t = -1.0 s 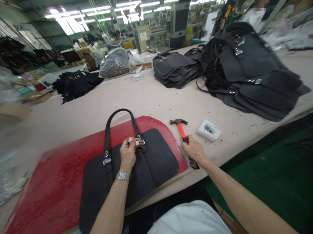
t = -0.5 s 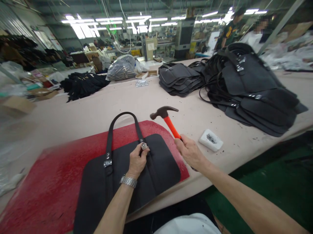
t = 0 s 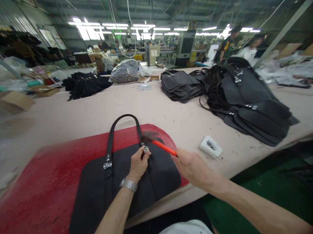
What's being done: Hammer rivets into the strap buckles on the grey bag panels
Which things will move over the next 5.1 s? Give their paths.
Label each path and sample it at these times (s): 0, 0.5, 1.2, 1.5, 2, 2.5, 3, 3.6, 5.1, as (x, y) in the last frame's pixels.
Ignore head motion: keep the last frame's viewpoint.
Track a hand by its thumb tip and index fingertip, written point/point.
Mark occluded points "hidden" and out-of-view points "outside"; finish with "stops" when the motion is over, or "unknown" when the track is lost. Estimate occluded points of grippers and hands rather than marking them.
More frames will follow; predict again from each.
orange and black claw hammer: (175, 154) (181, 158) (189, 155) (189, 155) (187, 153) (165, 157) (119, 165) (117, 171) (185, 146)
small metal rivet punch: (146, 150) (146, 152) (146, 151) (170, 154) (91, 168) (100, 165) (102, 170) (104, 169) (101, 165)
left hand: (150, 153)/(149, 150) (150, 153)/(150, 150) (152, 146)/(151, 144) (183, 160)/(182, 157) (95, 166)/(95, 164) (105, 165)/(104, 162) (108, 168)/(108, 167) (109, 169)/(109, 166) (110, 160)/(110, 161)
right hand: (176, 152)/(181, 157) (179, 159)/(183, 163) (150, 163)/(150, 149) (149, 162)/(150, 154) (186, 152)/(189, 152) unknown

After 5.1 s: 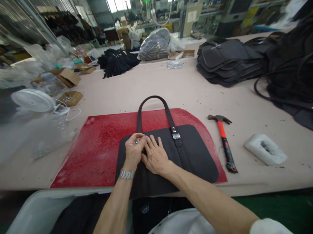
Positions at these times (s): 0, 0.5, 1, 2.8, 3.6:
orange and black claw hammer: (224, 139) (224, 139) (224, 139) (223, 139) (158, 128)
dark grey bag panel with strap: (166, 159) (164, 164) (168, 180) hidden hidden
small metal rivet punch: (136, 142) (137, 139) (135, 132) (146, 145) (140, 139)
left hand: (144, 140)/(143, 140) (143, 134)/(136, 135) (148, 134)/(142, 130) (151, 143)/(147, 146) (141, 144)/(136, 140)
right hand: (142, 156)/(143, 141) (165, 153)/(165, 141) (165, 134)/(167, 124) (223, 156)/(224, 148) (171, 142)/(164, 135)

